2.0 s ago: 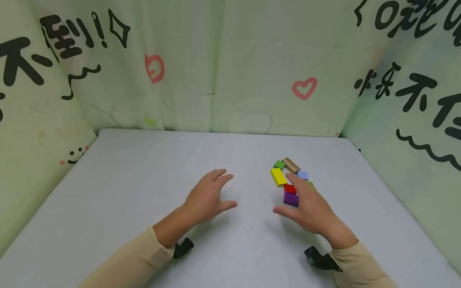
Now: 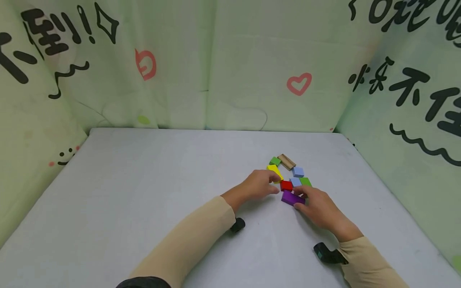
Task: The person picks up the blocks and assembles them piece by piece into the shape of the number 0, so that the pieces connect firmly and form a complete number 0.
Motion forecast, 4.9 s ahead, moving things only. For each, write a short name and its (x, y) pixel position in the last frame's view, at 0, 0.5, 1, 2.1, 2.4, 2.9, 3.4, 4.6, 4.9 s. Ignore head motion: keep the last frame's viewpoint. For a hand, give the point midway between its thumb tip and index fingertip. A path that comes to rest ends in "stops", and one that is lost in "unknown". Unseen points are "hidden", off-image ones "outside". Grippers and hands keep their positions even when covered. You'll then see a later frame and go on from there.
purple rectangular block: (293, 199) (295, 201) (295, 202) (296, 205) (297, 207) (298, 210) (298, 214) (297, 222) (296, 224)
small red block: (286, 186) (287, 186) (287, 186) (284, 192) (282, 194) (280, 198) (278, 201) (273, 215) (273, 218)
left hand: (284, 185) (288, 185) (289, 184) (286, 192) (285, 193) (283, 196) (281, 199) (276, 212) (276, 215)
right hand: (297, 198) (299, 199) (299, 200) (301, 203) (301, 205) (301, 208) (302, 212) (301, 219) (301, 222)

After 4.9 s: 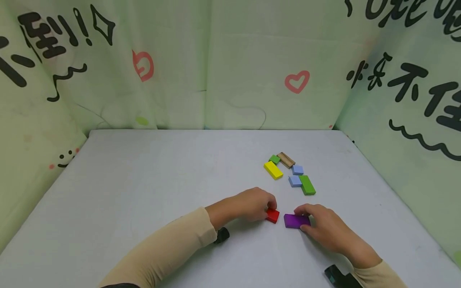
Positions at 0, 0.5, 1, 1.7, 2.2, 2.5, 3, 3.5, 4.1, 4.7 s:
left hand: (276, 213) (276, 213) (276, 211) (277, 209) (277, 208) (277, 207) (279, 208) (283, 214) (287, 216) (288, 216)

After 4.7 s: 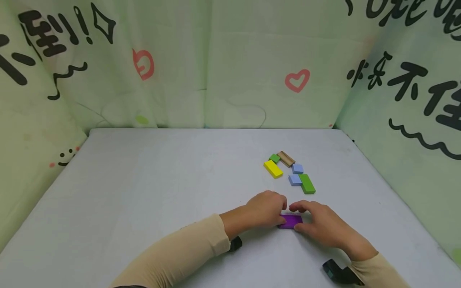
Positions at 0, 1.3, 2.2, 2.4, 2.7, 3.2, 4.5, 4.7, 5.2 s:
small light blue block: (295, 180) (295, 180) (294, 183) (294, 185) (295, 189) (299, 195) (303, 195) stops
right hand: (297, 215) (302, 178) (297, 180) (296, 183) (298, 187) (302, 193) (307, 193) stops

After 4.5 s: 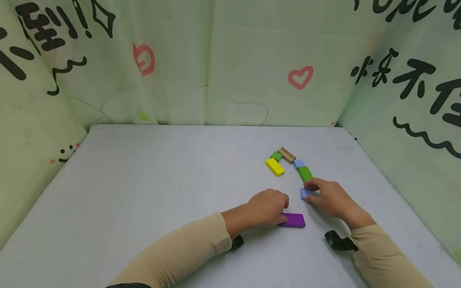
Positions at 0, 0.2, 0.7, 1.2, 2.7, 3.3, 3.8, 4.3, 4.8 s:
small light blue block: (305, 194) (306, 194) (306, 196) (306, 199) (304, 204) (304, 206) stops
right hand: (309, 192) (309, 193) (311, 193) (311, 195) (309, 200) (308, 203) (307, 204) stops

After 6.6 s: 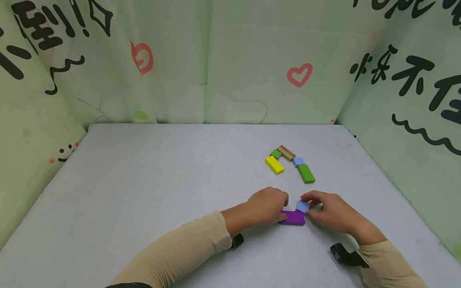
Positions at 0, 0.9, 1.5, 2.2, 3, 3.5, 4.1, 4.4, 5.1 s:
right hand: (307, 205) (313, 181) (311, 171) (309, 170) (309, 171) (309, 173) (308, 174) (307, 175) (305, 176)

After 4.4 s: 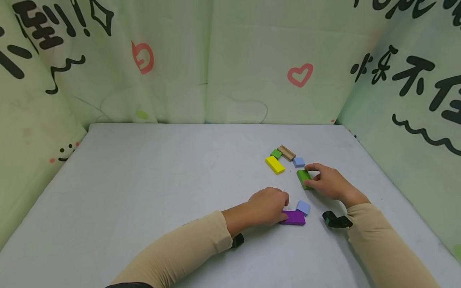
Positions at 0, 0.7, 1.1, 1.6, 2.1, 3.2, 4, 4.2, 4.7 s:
long green block: (304, 179) (302, 181) (300, 183) (300, 185) (299, 187) stops
right hand: (308, 175) (305, 176) (304, 177) (303, 179) (303, 181) (302, 184) stops

